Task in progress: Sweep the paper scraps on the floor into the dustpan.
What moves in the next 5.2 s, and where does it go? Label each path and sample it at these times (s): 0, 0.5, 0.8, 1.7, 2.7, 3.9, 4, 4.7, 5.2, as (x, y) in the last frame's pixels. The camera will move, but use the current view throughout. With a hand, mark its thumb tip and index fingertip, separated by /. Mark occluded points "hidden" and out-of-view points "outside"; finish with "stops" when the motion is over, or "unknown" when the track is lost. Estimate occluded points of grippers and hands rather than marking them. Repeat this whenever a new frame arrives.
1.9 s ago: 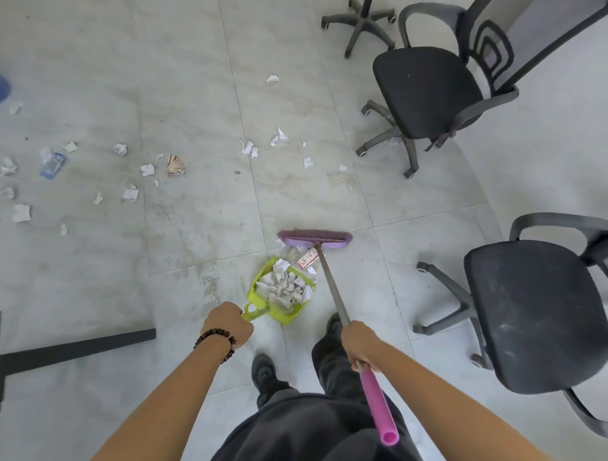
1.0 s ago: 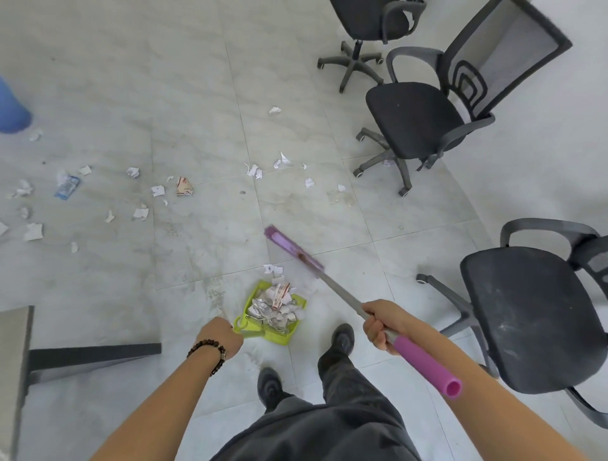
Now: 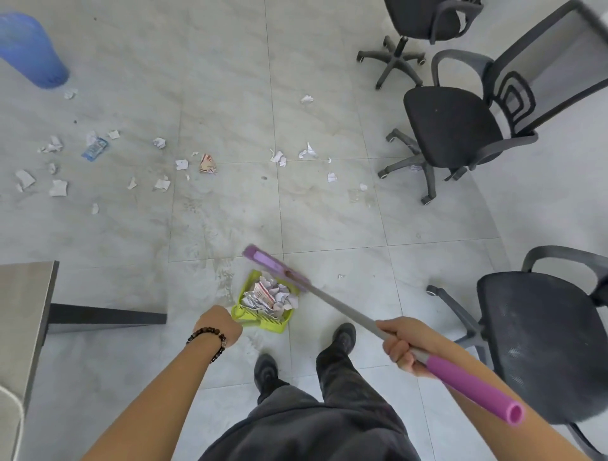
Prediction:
purple broom: (347, 311) (362, 295) (344, 334) (313, 295) (285, 308) (289, 313) (296, 309) (279, 316) (288, 310)
lime green long-handled dustpan: (263, 307) (259, 319) (258, 320) (251, 324) (235, 334) (222, 349) (223, 346) (222, 331) (225, 310)
heap of paper scraps with red-striped wrapper: (270, 297) (267, 308) (268, 311) (257, 311) (240, 321) (226, 334) (226, 333) (226, 317) (230, 300)
left hand: (226, 330)/(228, 331) (216, 337)/(218, 339) (213, 342)/(215, 342) (205, 348)/(211, 349) (193, 363)/(195, 367) (179, 372)/(177, 372) (183, 368)/(180, 370) (200, 365)/(199, 367) (213, 330)/(211, 331)
right hand: (377, 326)/(382, 337) (375, 328)/(369, 330) (363, 350)/(367, 359) (325, 325)/(325, 329) (302, 333)/(301, 344) (320, 340)/(319, 346) (324, 331)/(329, 340) (294, 364)/(288, 371) (312, 332)/(319, 334)

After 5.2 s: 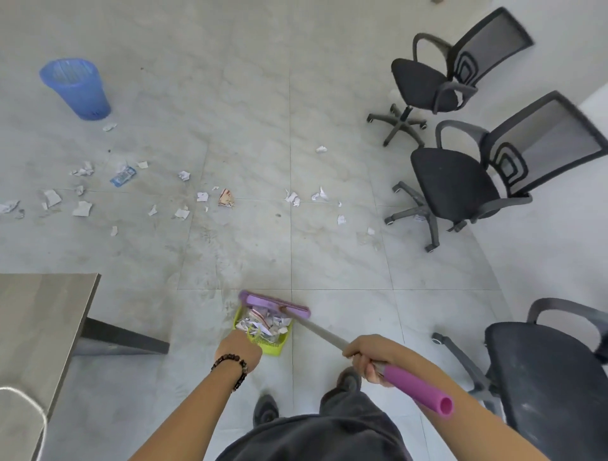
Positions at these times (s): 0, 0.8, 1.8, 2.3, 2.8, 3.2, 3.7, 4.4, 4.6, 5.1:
purple broom: (325, 335) (406, 192) (345, 102) (359, 144) (344, 129) (393, 172) (388, 156) (384, 188) (395, 183) (375, 179)
lime green long-handled dustpan: (261, 333) (350, 188) (318, 132) (313, 127) (325, 137) (339, 157) (349, 171) (331, 164) (328, 164) (324, 169)
heap of paper scraps with red-striped wrapper: (264, 323) (353, 180) (321, 128) (315, 123) (326, 132) (341, 151) (351, 167) (335, 159) (333, 160) (330, 166)
left hand: (247, 351)/(248, 351) (317, 217)/(321, 216) (299, 143)/(301, 143) (302, 138)/(301, 139) (302, 146)/(305, 146) (311, 170)/(316, 170) (312, 178)/(315, 176) (301, 167)/(304, 165) (296, 167)/(300, 165) (287, 165)/(288, 169)
right hand: (347, 358)/(355, 359) (411, 214)/(418, 212) (352, 114)/(352, 115) (375, 155)/(380, 162) (360, 142)/(358, 144) (421, 181)/(419, 188) (410, 172)/(402, 177) (401, 209)/(403, 210) (405, 208)/(403, 206) (376, 201)/(368, 197)

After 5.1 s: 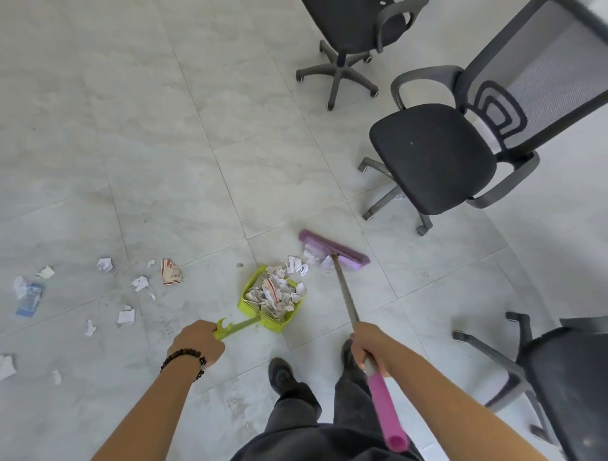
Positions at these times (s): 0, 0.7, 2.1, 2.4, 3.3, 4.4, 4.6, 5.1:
purple broom: (349, 302) (327, 293) (343, 341) (342, 325) (330, 332) (275, 378) (276, 374) (206, 325)
lime green long-handled dustpan: (269, 304) (262, 309) (269, 348) (271, 359) (250, 381) (234, 385) (233, 384) (147, 343)
heap of paper scraps with red-striped wrapper: (275, 293) (268, 295) (271, 338) (271, 346) (249, 367) (233, 374) (231, 373) (141, 333)
left hand: (209, 344)/(215, 342) (209, 347)/(215, 339) (239, 391)/(244, 392) (232, 417)/(235, 407) (212, 436)/(217, 436) (211, 436)/(218, 434) (210, 443)/(218, 441) (163, 432)/(171, 413)
right hand: (363, 360)/(349, 347) (343, 334)/(336, 336) (386, 369)/(384, 367) (383, 341)/(385, 352) (370, 338)/(374, 343) (300, 392)/(306, 424) (301, 389)/(309, 405) (256, 345)/(252, 343)

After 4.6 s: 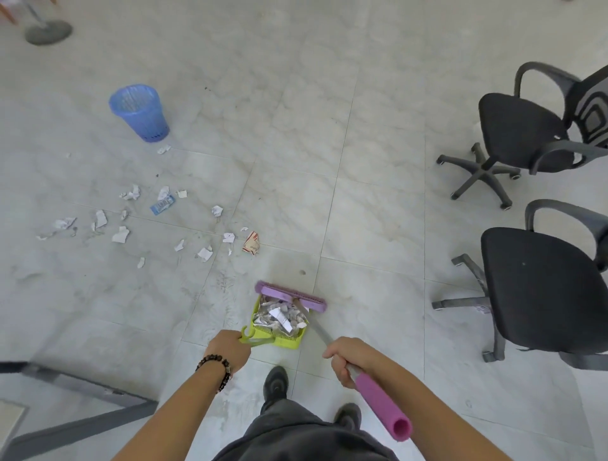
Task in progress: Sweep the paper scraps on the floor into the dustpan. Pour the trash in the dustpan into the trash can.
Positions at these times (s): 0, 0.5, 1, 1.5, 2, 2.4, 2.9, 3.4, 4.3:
purple broom: (320, 332) (301, 263) (247, 151) (231, 68) (186, 3) outside outside outside outside
lime green long-handled dustpan: (276, 326) (252, 255) (207, 148) (199, 64) (146, 8) outside outside outside outside
heap of paper scraps with red-striped wrapper: (280, 317) (253, 251) (221, 174) (203, 108) (148, 61) (112, 41) (102, 30) (114, 22) (123, 28)
left hand: (239, 351)/(245, 354) (225, 315)/(236, 308) (196, 198)/(204, 190) (190, 103)/(194, 92) (152, 44)/(156, 38) (111, 24)/(115, 23) (100, 1)/(104, 3) outside (142, 1)/(145, 2)
right hand: (329, 358)/(333, 368) (322, 299)/(321, 295) (266, 175)/(266, 169) (248, 84)/(243, 87) (206, 15)/(203, 15) outside outside outside outside

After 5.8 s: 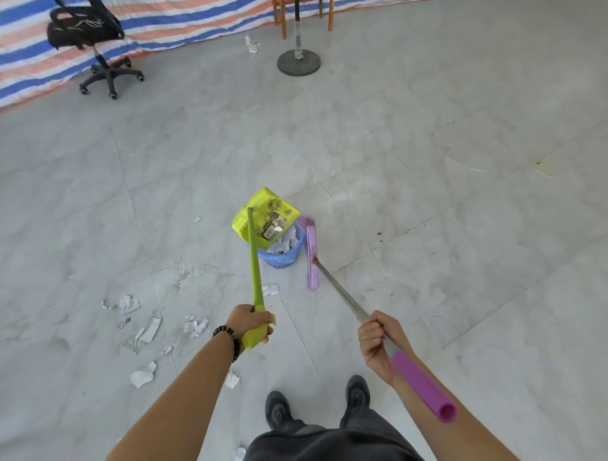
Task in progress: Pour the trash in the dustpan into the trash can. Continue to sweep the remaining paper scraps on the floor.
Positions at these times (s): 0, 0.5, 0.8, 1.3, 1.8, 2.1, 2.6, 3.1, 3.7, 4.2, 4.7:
purple broom: (348, 298) (353, 298) (346, 304) (338, 324) (323, 319) (310, 325) (235, 335) (173, 296) (154, 225) (182, 269) (110, 300)
lime green long-handled dustpan: (263, 221) (264, 216) (262, 214) (260, 208) (180, 214) (168, 308) (139, 376) (84, 370) (96, 353) (87, 384) (84, 393)
left hand: (272, 321)/(268, 320) (270, 323)/(265, 320) (272, 317)/(269, 317) (274, 325)/(271, 323) (249, 337)/(251, 337) (234, 373)/(228, 392) (180, 451)/(177, 458) (133, 422)/(128, 424) (138, 405)/(132, 408) (112, 426)/(108, 428) (100, 450)/(101, 450)
right hand: (367, 322)/(377, 323) (358, 325)/(370, 327) (350, 329)/(357, 324) (339, 343)/(341, 338) (320, 339)/(317, 334) (316, 346)/(315, 342) (252, 366)/(247, 366) (187, 308)/(186, 308) (175, 236)/(173, 240) (207, 280)/(220, 287) (136, 300)/(143, 305)

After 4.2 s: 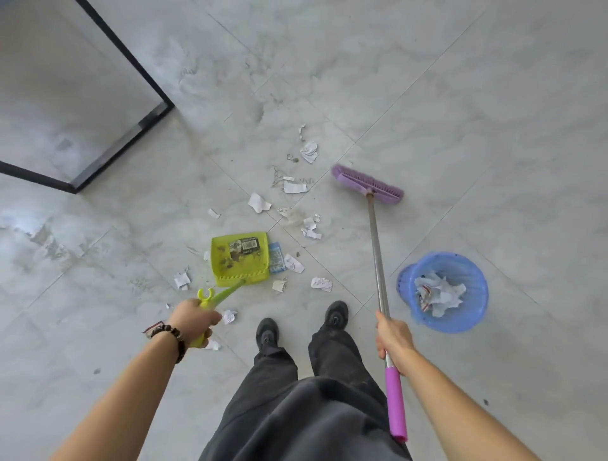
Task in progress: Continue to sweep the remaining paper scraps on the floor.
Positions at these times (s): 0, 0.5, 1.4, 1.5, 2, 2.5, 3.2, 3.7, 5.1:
purple broom: (379, 271) (317, 195) (333, 346) (343, 337) (374, 282) (371, 378) (358, 407) outside (315, 447)
lime green long-handled dustpan: (239, 261) (232, 255) (202, 322) (209, 331) (269, 355) (267, 426) outside outside outside
cluster of white paper scraps: (295, 188) (295, 188) (306, 251) (311, 253) (311, 253) (318, 293) (298, 379) outside (238, 442)
small blue wrapper: (276, 258) (276, 258) (276, 258) (276, 258) (276, 258) (276, 258) (276, 258) (220, 453) hidden
left hand: (216, 322)/(213, 318) (196, 315)/(197, 313) (162, 361)/(156, 359) (158, 380)/(153, 377) outside outside outside outside outside
right hand: (377, 314)/(373, 333) (325, 220)/(323, 232) (359, 397)/(354, 423) (363, 378)/(358, 401) (381, 312)/(377, 319) (400, 436)/(393, 446) (367, 449)/(359, 444) outside outside/(335, 454)

